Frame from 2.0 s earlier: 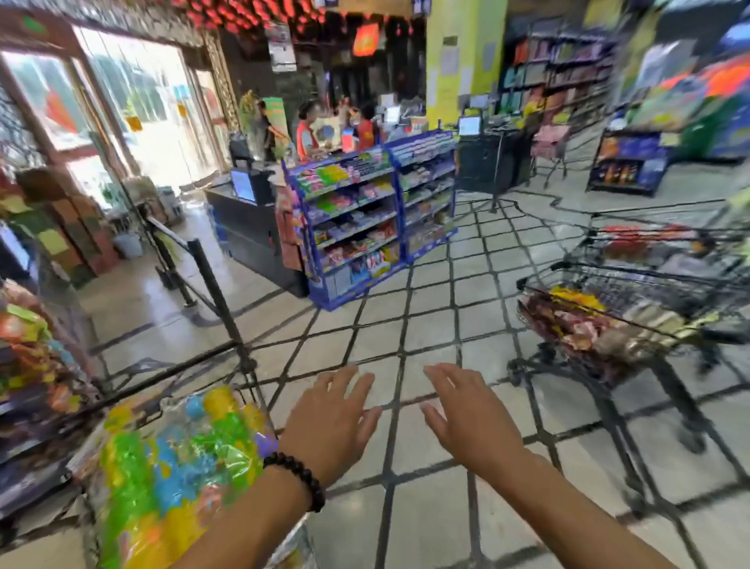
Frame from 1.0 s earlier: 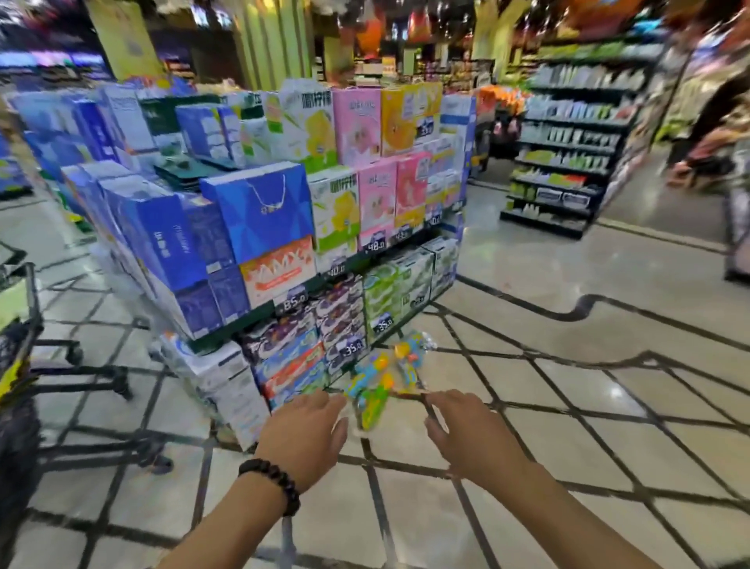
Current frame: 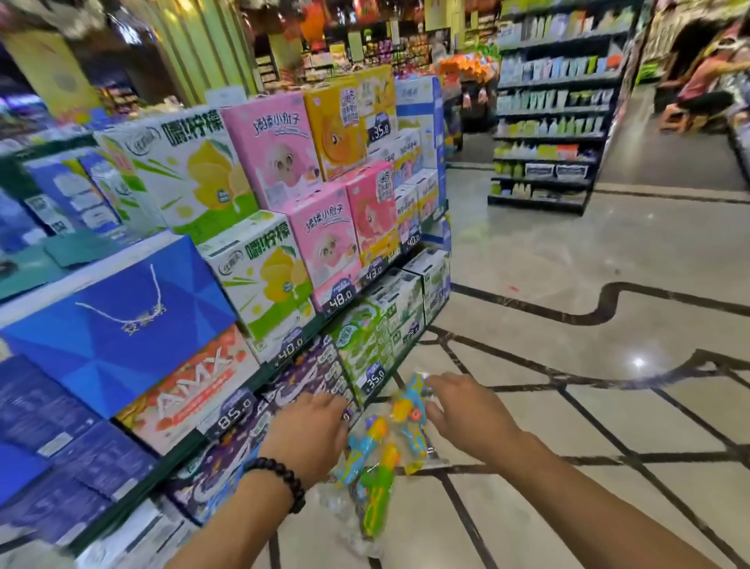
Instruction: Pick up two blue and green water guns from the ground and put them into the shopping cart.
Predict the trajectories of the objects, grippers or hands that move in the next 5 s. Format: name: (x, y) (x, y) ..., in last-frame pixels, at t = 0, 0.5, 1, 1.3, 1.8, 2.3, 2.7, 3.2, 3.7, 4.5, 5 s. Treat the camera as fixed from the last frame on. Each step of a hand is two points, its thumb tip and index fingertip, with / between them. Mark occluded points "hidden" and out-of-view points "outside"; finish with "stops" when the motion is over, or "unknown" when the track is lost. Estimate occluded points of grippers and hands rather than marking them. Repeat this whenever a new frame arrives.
blue and yellow water gun with purple fish: (361, 454) (361, 454) (361, 454) (361, 454) (361, 454) (367, 449) (359, 451) (369, 416) (459, 309) hidden hidden
green and yellow water gun with blue fish: (380, 490) (380, 490) (380, 490) (380, 490) (380, 490) (383, 486) (382, 481) (403, 440) (491, 353) hidden hidden
left hand: (349, 417)/(344, 410) (335, 350)/(333, 348) (343, 380)/(355, 368) (348, 432)/(359, 423) (355, 468)/(360, 453) (358, 476)/(363, 453) (352, 469)/(357, 446) (356, 439)/(361, 411) (412, 341)/(423, 304) unknown
right hand: (427, 404)/(426, 389) (397, 352)/(401, 346) (382, 404)/(389, 398) (382, 451)/(386, 442) (378, 493)/(384, 476) (368, 490)/(388, 476) (369, 484)/(385, 470) (385, 450)/(403, 432) (452, 361)/(483, 338) unknown

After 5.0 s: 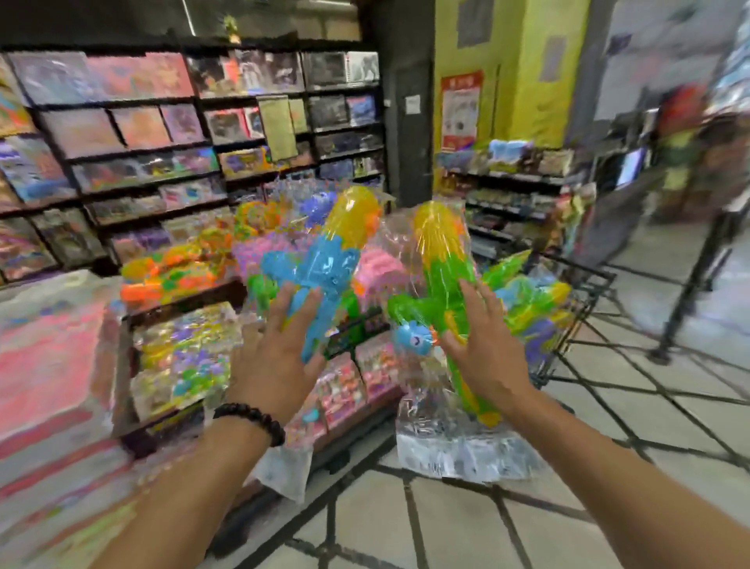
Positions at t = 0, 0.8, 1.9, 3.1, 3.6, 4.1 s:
blue and yellow water gun with purple fish: (327, 267) (426, 223) (512, 221) (478, 262) stops
green and yellow water gun with blue fish: (456, 305) (517, 255) (580, 253) (510, 268) (514, 268) (518, 272)
left hand: (320, 354)/(314, 294) (422, 269)/(422, 240) (502, 251)/(504, 231) (470, 284)/(474, 271) (474, 282)/(478, 269) (475, 284)/(479, 267)
right hand: (440, 331)/(466, 279) (510, 270)/(538, 245) (569, 258)/(598, 248) (504, 275)/(519, 267) (508, 274)/(524, 268) (514, 278)/(528, 272)

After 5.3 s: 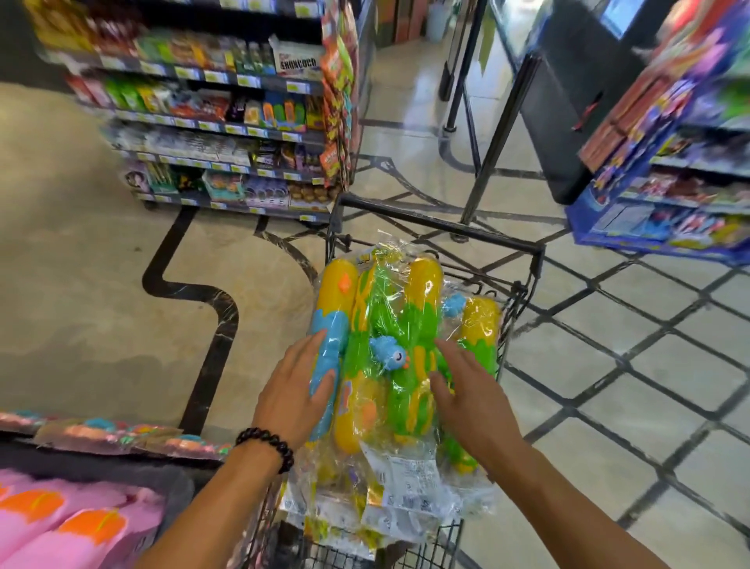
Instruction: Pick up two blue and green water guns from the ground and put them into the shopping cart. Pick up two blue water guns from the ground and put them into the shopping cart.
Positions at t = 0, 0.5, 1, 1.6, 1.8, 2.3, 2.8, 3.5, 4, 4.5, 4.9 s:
blue and yellow water gun with purple fish: (328, 343) (346, 351) (346, 351) hidden hidden hidden hidden hidden hidden hidden hidden
green and yellow water gun with blue fish: (417, 346) (448, 380) (448, 380) hidden hidden hidden hidden hidden hidden hidden hidden
left hand: (329, 371)/(321, 331) (473, 429)/(480, 367) outside unknown
right hand: (434, 373)/(438, 337) (556, 406)/(549, 350) outside unknown

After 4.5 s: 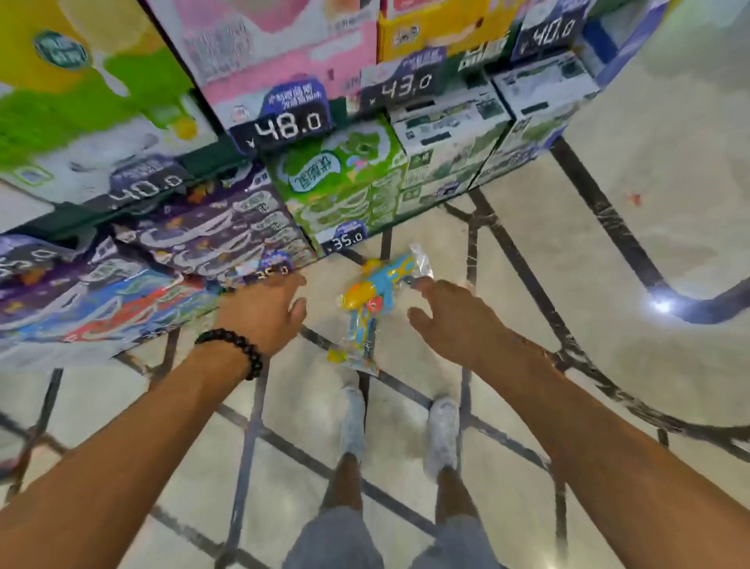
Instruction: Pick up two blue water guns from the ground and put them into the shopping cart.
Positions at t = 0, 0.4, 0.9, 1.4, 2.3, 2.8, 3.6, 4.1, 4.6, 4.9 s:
blue and yellow water gun with red fish: (362, 319) (362, 319) (362, 319) (362, 319) (362, 301) (271, 362) hidden hidden hidden hidden
blue and yellow water gun: (381, 280) (381, 280) (379, 280) (409, 289) (428, 304) (371, 315) outside hidden hidden hidden
left hand: (305, 295)/(302, 277) (336, 327)/(332, 316) (341, 337)/(336, 333) (349, 327)/(342, 314) (372, 332)/(359, 306) (306, 399)/(272, 375) unknown
right hand: (411, 306)/(413, 277) (387, 312)/(386, 298) (360, 302)/(360, 290) (374, 298)/(387, 292) (414, 321)/(417, 295) (360, 349)/(349, 309) unknown

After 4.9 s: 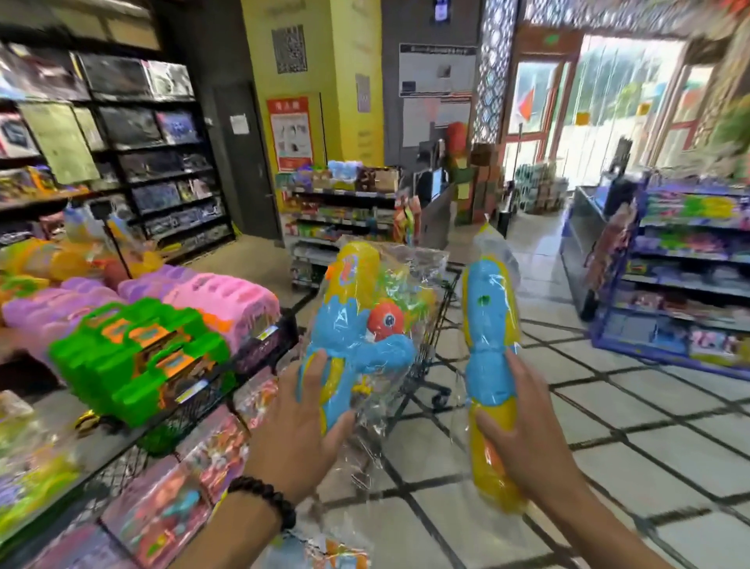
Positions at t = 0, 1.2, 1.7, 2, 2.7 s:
blue and yellow water gun with red fish: (337, 337) (361, 225) (372, 247) (370, 252) (366, 248)
blue and yellow water gun: (491, 375) (404, 263) (397, 277) (395, 278) (392, 274)
left hand: (356, 419)/(323, 357) (362, 249)/(355, 230) (370, 266)/(367, 252) (370, 272)/(366, 257) (365, 264)/(362, 253)
right hand: (480, 419)/(511, 355) (396, 271)/(412, 257) (387, 286)/(402, 273) (386, 287)/(399, 275) (384, 278)/(399, 269)

